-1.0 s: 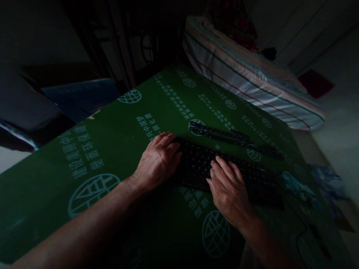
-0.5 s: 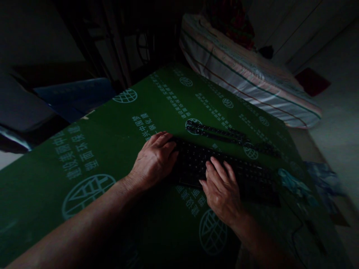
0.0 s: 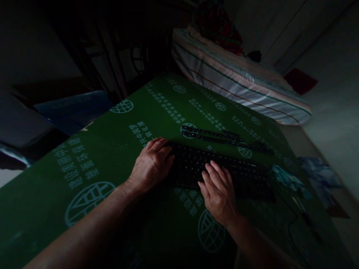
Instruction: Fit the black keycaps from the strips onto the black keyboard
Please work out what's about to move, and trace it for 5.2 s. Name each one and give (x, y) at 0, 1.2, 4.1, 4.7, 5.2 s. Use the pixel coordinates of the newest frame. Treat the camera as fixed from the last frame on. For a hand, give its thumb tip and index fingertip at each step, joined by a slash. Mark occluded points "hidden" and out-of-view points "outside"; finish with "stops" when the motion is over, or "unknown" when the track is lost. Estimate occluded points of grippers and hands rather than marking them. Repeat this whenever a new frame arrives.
black keycap: hidden hidden (220, 128) (224, 129) (211, 163)
right hand: (201, 182)/(201, 173) (229, 202)/(224, 195) (218, 131)/(217, 129) (219, 133)/(219, 132) (213, 174)/(211, 176)

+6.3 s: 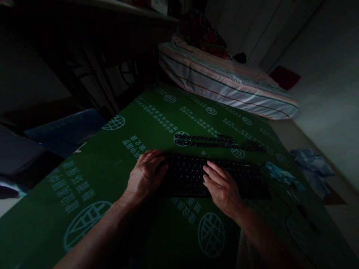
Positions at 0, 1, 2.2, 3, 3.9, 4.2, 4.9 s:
left hand: (166, 165)/(166, 160) (168, 164)/(166, 159) (188, 184)/(190, 170) (200, 195)/(203, 177) (210, 211)/(205, 183) (202, 206)/(201, 179) (201, 196)/(205, 177)
right hand: (207, 183)/(201, 180) (201, 189)/(199, 180) (237, 173)/(234, 167) (244, 171)/(239, 167) stops

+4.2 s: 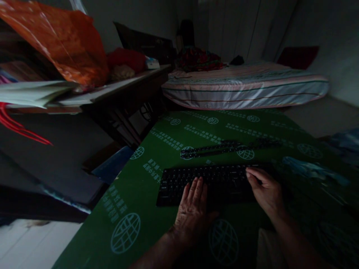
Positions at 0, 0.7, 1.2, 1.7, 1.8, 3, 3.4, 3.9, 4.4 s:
left hand: (214, 212)/(207, 186) (211, 202)/(209, 183) (211, 201)/(211, 182) (210, 198)/(211, 181) (209, 197)/(210, 181) (209, 193)/(208, 177) (210, 194)/(208, 178) stops
right hand: (249, 174)/(245, 171) (248, 171)/(243, 169) (248, 170)/(242, 168) (249, 169)/(242, 167) stops

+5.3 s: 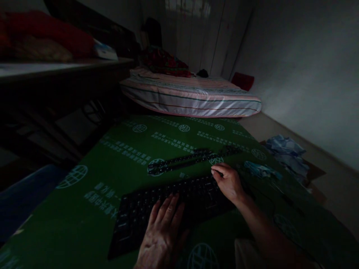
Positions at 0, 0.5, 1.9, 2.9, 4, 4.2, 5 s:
black keycap: hidden (197, 150) (196, 150) (195, 193) hidden hidden hidden
left hand: (182, 224)/(184, 205) (183, 228)/(183, 207) (185, 227)/(186, 206) (145, 204)/(146, 196) (150, 204)/(150, 197) stops
right hand: (213, 170)/(209, 169) (197, 152)/(195, 153) (194, 156)/(192, 156) (197, 206)/(196, 208) (193, 218)/(190, 206) (192, 220)/(190, 206) (196, 218)/(193, 207)

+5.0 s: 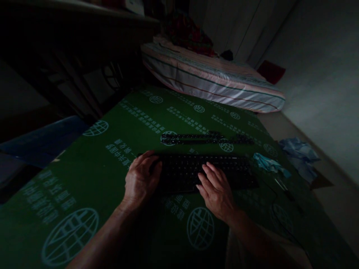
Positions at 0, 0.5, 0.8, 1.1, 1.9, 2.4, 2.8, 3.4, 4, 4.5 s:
black keycap: hidden hidden hidden hidden (213, 132) (213, 132) (210, 130) (209, 130) (211, 130) (206, 159)
right hand: (198, 186)/(197, 177) (220, 170)/(217, 163) (227, 168)/(223, 163) (227, 164)/(223, 161) (219, 142)/(215, 142) (211, 133)/(210, 132) (210, 133)/(208, 132) (209, 134)/(207, 133) (208, 135)/(207, 134) (206, 170)/(204, 169)

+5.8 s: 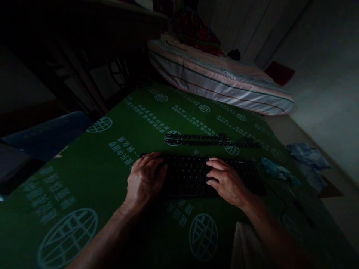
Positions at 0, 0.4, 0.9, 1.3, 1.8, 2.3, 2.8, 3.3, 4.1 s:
right hand: (208, 180)/(207, 183) (208, 181)/(207, 182) (207, 188)/(204, 178) (206, 190)/(205, 178) (205, 189)/(203, 178) (206, 189)/(205, 180) (227, 176)/(223, 169) (233, 172)/(228, 167) (233, 171)/(229, 168)

